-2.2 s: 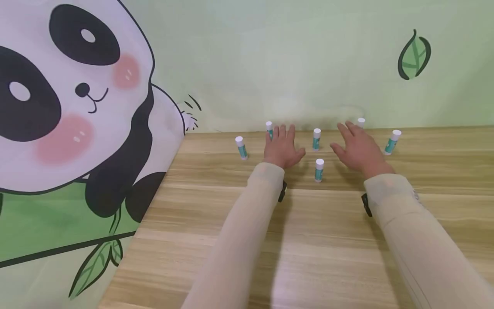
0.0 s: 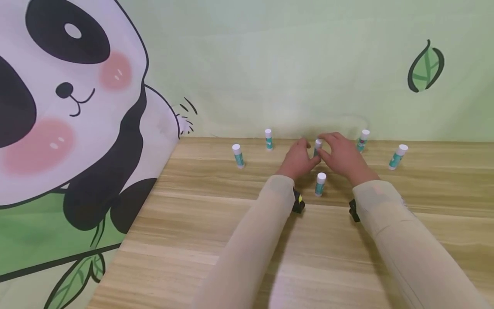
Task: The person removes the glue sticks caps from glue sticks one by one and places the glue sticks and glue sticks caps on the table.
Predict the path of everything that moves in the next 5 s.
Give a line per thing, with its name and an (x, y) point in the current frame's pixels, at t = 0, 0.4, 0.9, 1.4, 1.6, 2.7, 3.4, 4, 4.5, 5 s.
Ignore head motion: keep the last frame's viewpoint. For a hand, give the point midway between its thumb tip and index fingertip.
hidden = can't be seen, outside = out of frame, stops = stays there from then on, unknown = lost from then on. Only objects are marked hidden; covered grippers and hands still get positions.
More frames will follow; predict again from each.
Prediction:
teal and white glue stick: (316, 152) (316, 152) (315, 152) (315, 151) (315, 152) (310, 146) (308, 148) (308, 152) (308, 159) (308, 165)
white glue stick cap: (318, 142) (318, 142) (318, 145) (317, 145) (317, 145) (317, 139) (316, 141) (316, 146) (317, 152) (318, 160)
left hand: (306, 151) (308, 152) (308, 151) (308, 152) (308, 151) (305, 146) (304, 147) (304, 151) (305, 157) (305, 165)
right hand: (310, 144) (308, 144) (307, 144) (308, 145) (308, 144) (306, 136) (305, 138) (305, 142) (306, 148) (307, 154)

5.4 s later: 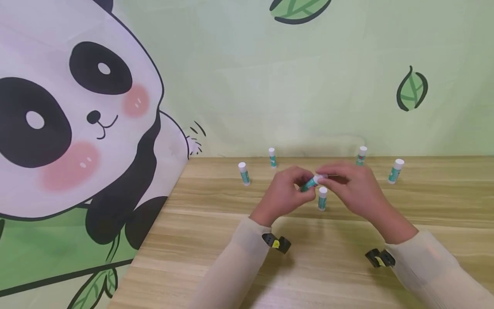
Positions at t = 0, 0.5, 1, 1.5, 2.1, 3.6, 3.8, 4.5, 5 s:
teal and white glue stick: (310, 185) (311, 192) (314, 202) (315, 205) (311, 205) (310, 215) (310, 216) (312, 223) (312, 226)
white glue stick cap: (319, 179) (321, 187) (324, 197) (326, 200) (329, 198) (330, 219) (332, 221) (334, 230) (337, 232)
left hand: (306, 184) (308, 191) (312, 201) (311, 203) (308, 205) (304, 211) (304, 214) (305, 219) (306, 221)
right hand: (309, 175) (312, 183) (315, 193) (317, 197) (322, 196) (319, 213) (320, 216) (321, 224) (323, 228)

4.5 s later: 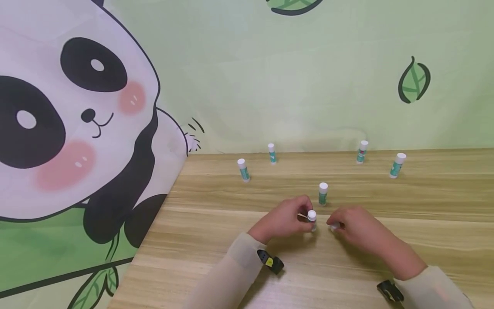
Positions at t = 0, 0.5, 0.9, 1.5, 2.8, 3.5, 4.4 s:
left hand: (305, 216) (306, 218) (306, 219) (305, 219) (307, 193) (311, 190) (314, 191)
right hand: (321, 221) (323, 225) (323, 226) (323, 226) (317, 206) (313, 189) (310, 184)

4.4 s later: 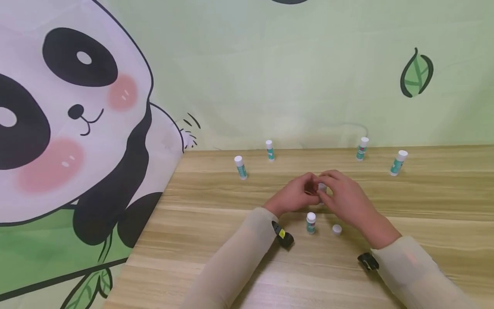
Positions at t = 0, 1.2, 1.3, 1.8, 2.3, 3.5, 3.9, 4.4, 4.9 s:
teal and white glue stick: (320, 196) (320, 195) (320, 195) (317, 190) (312, 191) (307, 198) stops
left hand: (313, 190) (315, 190) (314, 189) (312, 188) (308, 189) (304, 195) (303, 196) stops

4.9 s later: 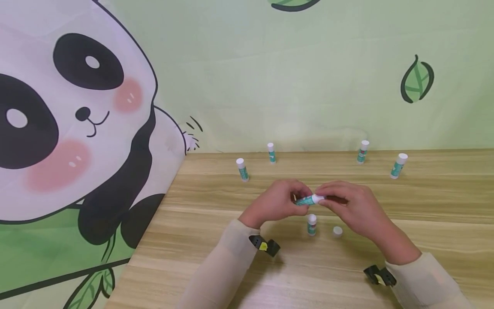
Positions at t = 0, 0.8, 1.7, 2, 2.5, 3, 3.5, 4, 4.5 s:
white glue stick cap: (320, 198) (326, 195) (328, 197) (329, 199) (331, 203) (333, 206) (334, 210) stops
right hand: (311, 195) (317, 194) (317, 194) (318, 196) (320, 200) (322, 202) (322, 204) stops

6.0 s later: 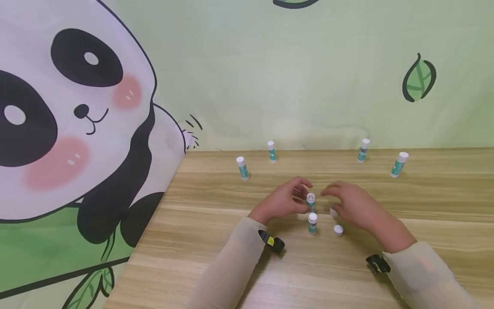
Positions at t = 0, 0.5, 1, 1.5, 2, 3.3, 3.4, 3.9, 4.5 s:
left hand: (304, 194) (293, 190) (280, 185) (271, 183) (263, 183) (241, 178) (240, 177) (240, 173) (241, 169)
right hand: (318, 197) (312, 187) (304, 181) (296, 180) (287, 180) (274, 180) (272, 180) (265, 179) (259, 177)

